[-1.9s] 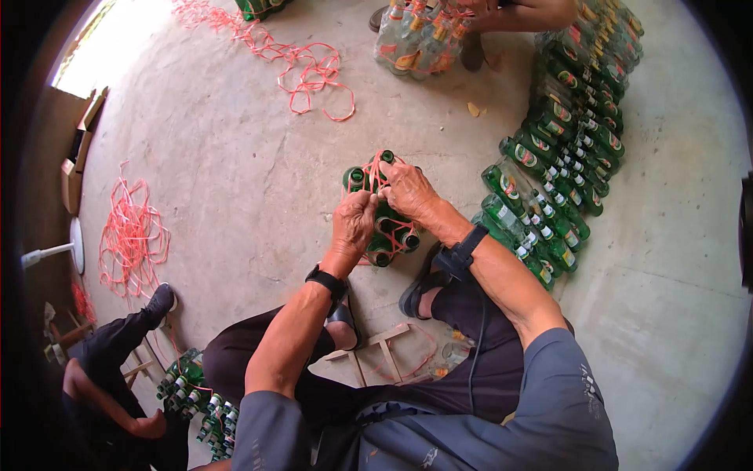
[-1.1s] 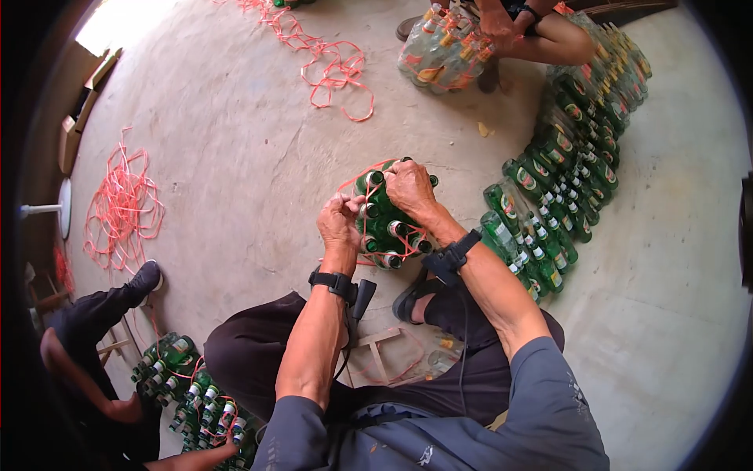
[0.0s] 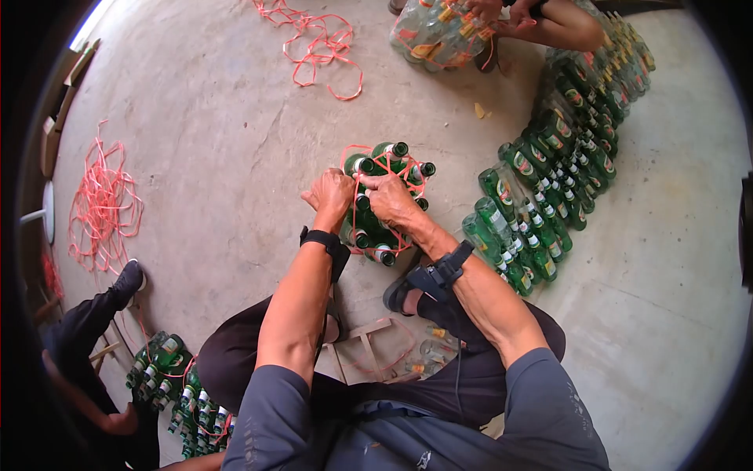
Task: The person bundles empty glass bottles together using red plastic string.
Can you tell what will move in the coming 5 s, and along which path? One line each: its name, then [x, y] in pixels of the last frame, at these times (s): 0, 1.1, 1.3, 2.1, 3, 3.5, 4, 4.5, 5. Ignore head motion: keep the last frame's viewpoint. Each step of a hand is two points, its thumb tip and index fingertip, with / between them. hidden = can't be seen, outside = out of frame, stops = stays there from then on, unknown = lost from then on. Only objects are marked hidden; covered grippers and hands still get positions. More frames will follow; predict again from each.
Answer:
red plastic string: [358, 184] [356, 194] [359, 191] [367, 188] [379, 197] [375, 190] [372, 195] [376, 197] [380, 201]
left hand: [351, 177]/[343, 183] [348, 185]/[341, 192] [353, 210]/[350, 195] [362, 212]/[357, 193] [377, 218]/[377, 211] [353, 172]/[353, 176] [347, 171]/[352, 170] [342, 174]/[346, 179] [353, 170]/[360, 178]
right hand: [366, 188]/[357, 175] [361, 186]/[373, 190] [365, 187]/[371, 189] [376, 207]/[384, 207] [392, 201]/[401, 212] [391, 205]/[403, 217] [395, 207]/[404, 215] [404, 214]/[410, 209] [417, 238]/[417, 227]

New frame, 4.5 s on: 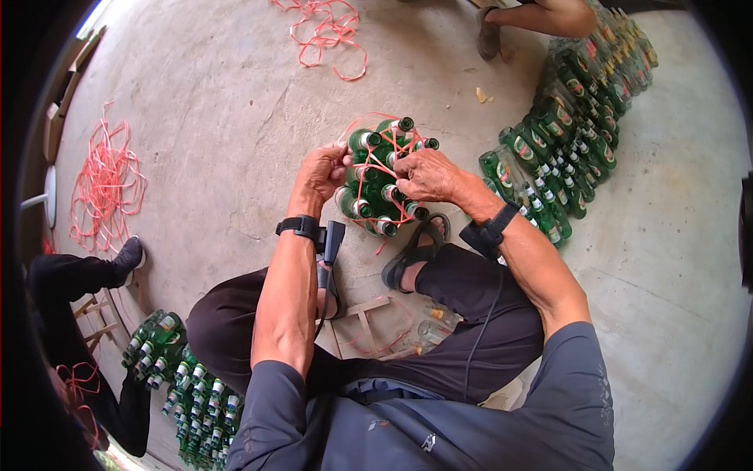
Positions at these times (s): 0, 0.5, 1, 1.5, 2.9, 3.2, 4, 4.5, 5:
red plastic string: [376, 166] [381, 170] [382, 175] [385, 175] [385, 179] [383, 178] [379, 175] [372, 169] [370, 165]
left hand: [344, 144]/[348, 149] [355, 141]/[362, 148] [350, 135]/[359, 145] [349, 137]/[357, 145] [349, 138]/[356, 147] [344, 139]/[351, 146] [334, 144]/[341, 147] [332, 141]/[337, 144] [324, 131]/[332, 138]
right hand: [404, 182]/[410, 178] [416, 207]/[416, 195] [408, 224]/[414, 209] [413, 232]/[417, 225] [416, 232]/[416, 206] [418, 209]/[408, 201] [404, 196]/[399, 200] [387, 195]/[401, 194] [386, 195]/[398, 199]

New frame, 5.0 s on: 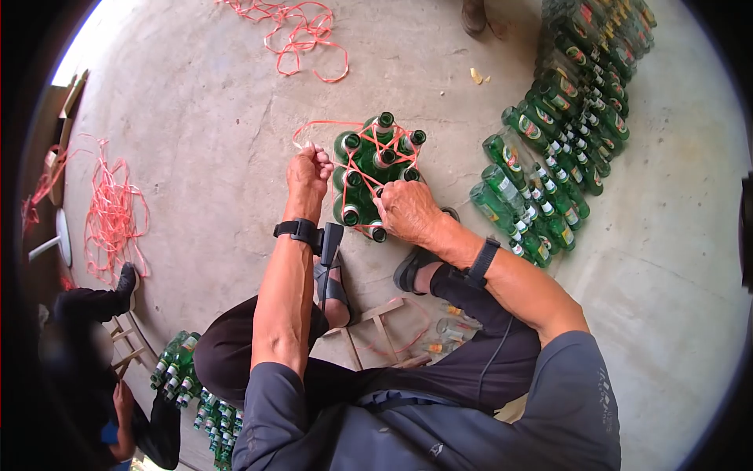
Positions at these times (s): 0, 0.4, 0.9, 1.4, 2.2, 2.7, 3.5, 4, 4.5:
red plastic string: [358, 172] [354, 165] [373, 143] [358, 179] [364, 169] [355, 173] [351, 175] [344, 181] [328, 184]
left hand: [308, 142]/[317, 148] [319, 117]/[330, 132] [389, 166]/[384, 175] [382, 199]/[386, 186] [369, 212]/[381, 193] [333, 191]/[350, 171] [359, 185]/[358, 168] [359, 189]/[357, 173] [353, 188]/[358, 168]
right hand: [376, 203]/[390, 205] [377, 201]/[389, 204] [380, 204]/[385, 205] [386, 197]/[392, 196] [376, 180]/[377, 178] [380, 177]/[383, 180] [366, 221]/[370, 222] [365, 222]/[367, 219] [359, 213]/[363, 208]

